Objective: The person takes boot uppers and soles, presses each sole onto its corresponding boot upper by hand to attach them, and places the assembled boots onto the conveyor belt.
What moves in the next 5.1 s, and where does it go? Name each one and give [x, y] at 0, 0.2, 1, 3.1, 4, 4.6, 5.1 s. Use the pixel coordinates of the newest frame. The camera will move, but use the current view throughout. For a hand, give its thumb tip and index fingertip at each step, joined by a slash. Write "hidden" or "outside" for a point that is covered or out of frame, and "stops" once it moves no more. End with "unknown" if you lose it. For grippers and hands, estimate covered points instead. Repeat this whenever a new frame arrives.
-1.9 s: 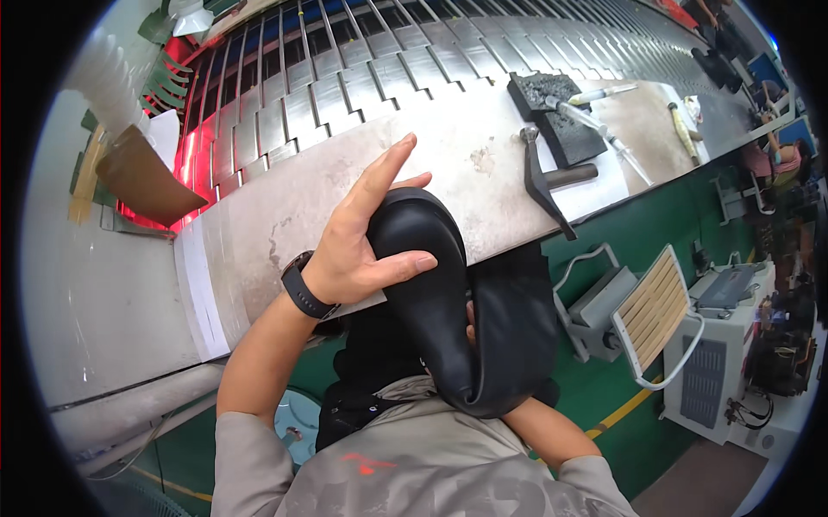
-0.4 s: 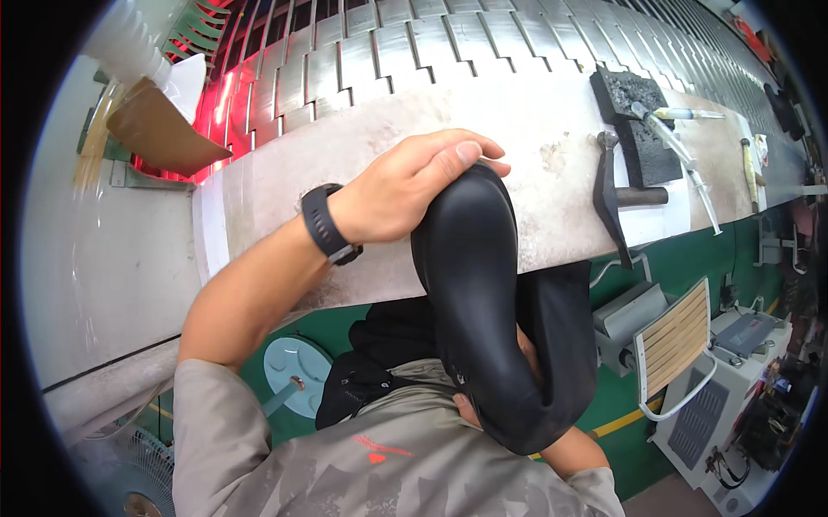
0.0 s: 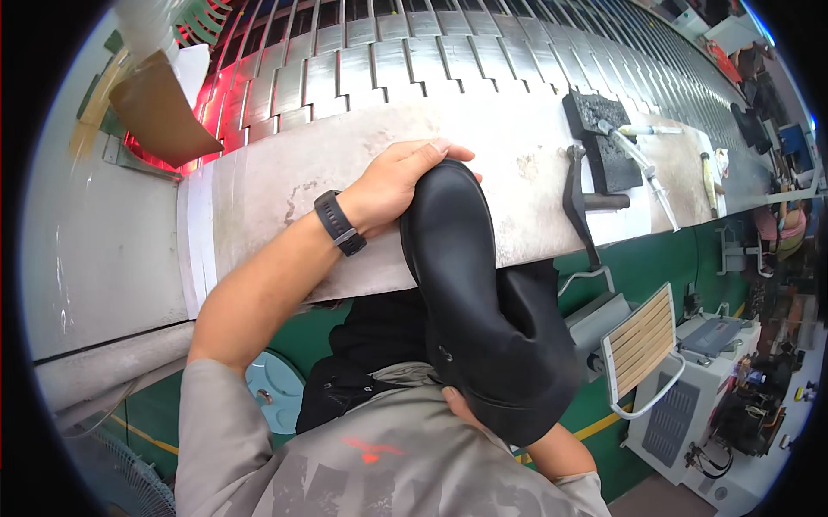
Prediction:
black boot with sole: [489, 323] [486, 325] outside [457, 7] stops
left hand: [444, 140]/[473, 159] [443, 143]/[471, 169] [445, 146]/[477, 180] [450, 221]/[452, 204] [448, 229]/[449, 209] [441, 230]/[443, 210] [436, 231]/[438, 211]
right hand: [482, 363]/[484, 320] [515, 353]/[519, 302] outside [424, 110]/[439, 102] [420, 110]/[436, 103] [415, 112]/[430, 103] [411, 112]/[426, 104]

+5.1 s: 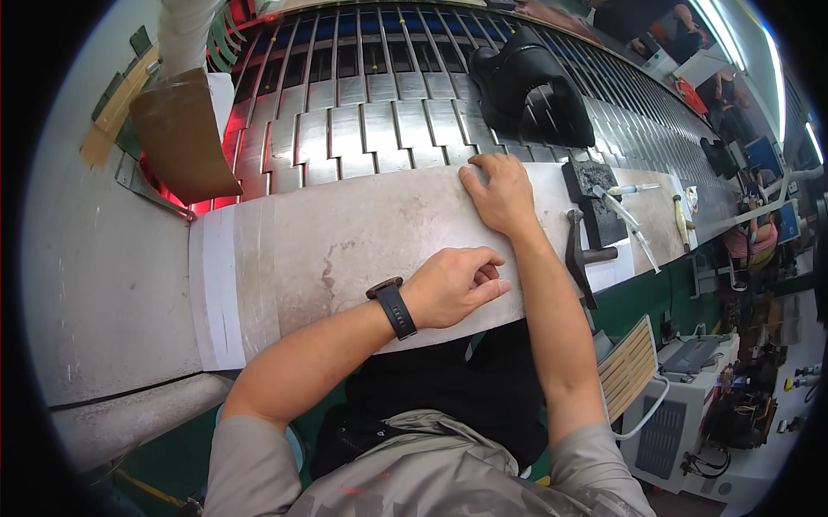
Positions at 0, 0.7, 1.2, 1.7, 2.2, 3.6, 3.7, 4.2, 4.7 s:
right hand: [465, 171]/[474, 163] [460, 171]/[470, 163] [457, 171]/[467, 162] [453, 172]/[463, 164] [449, 172]/[461, 164] [446, 174]/[458, 164] [447, 173]/[459, 163] [348, 333]/[355, 292] [328, 389]/[331, 333]

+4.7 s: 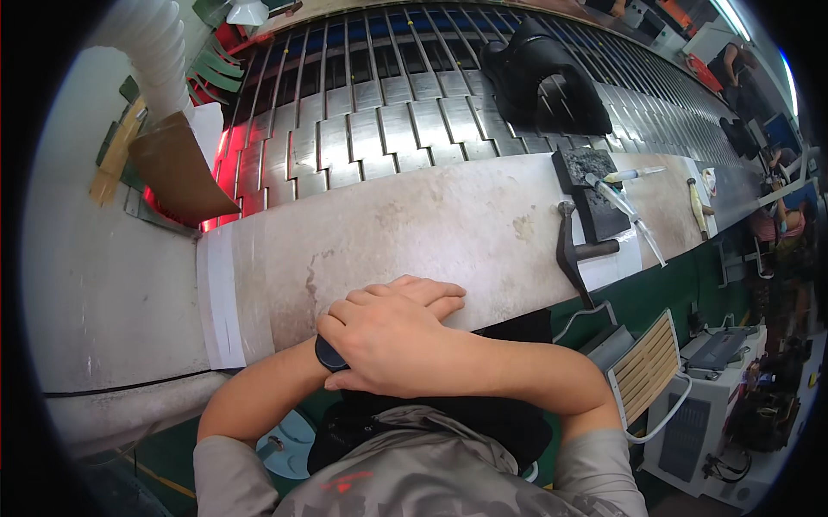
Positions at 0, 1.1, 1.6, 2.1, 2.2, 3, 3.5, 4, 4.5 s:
black rubber sole: hidden hidden hidden hidden hidden hidden hidden [216, 167] [431, 211]
left hand: [409, 354]/[422, 320] [291, 310]/[280, 306] [286, 313]/[276, 309] [283, 315]/[273, 311] [283, 315]/[272, 311] [240, 275]/[234, 269] [176, 206]/[175, 207] [248, 181]/[242, 175] [405, 309]/[440, 294]
right hand: [336, 386]/[338, 333] [454, 225]/[462, 229] unknown

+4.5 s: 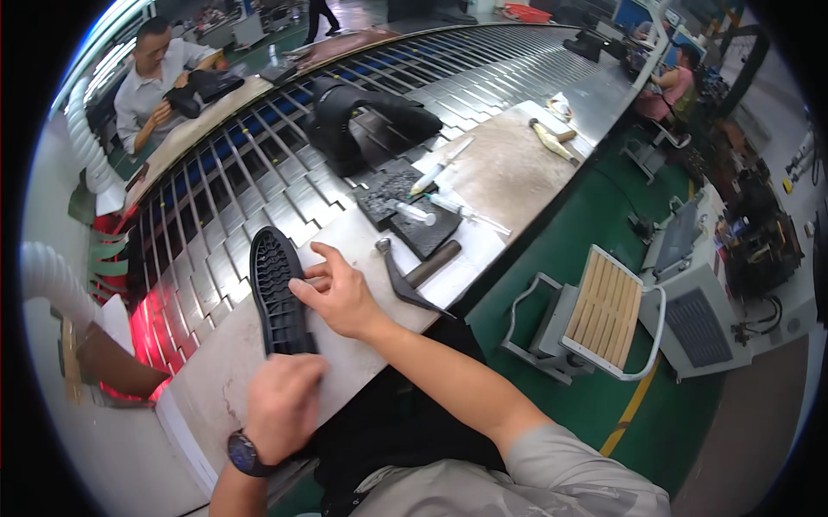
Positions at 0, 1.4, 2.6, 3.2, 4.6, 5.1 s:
black rubber sole: [281, 304] [271, 400] [268, 362] stops
black zippered boot upper: hidden hidden hidden hidden [239, 393] [430, 408]
left hand: [297, 382]/[309, 361] [218, 462]/[259, 417] [224, 296]/[239, 313] [177, 241]/[160, 252] outside/[181, 436] [349, 399]/[366, 377]
right hand: [296, 288]/[314, 254] [283, 414]/[286, 381] [308, 338]/[309, 317] [343, 350]/[343, 336] [372, 448]/[317, 386] [474, 420]/[462, 408]

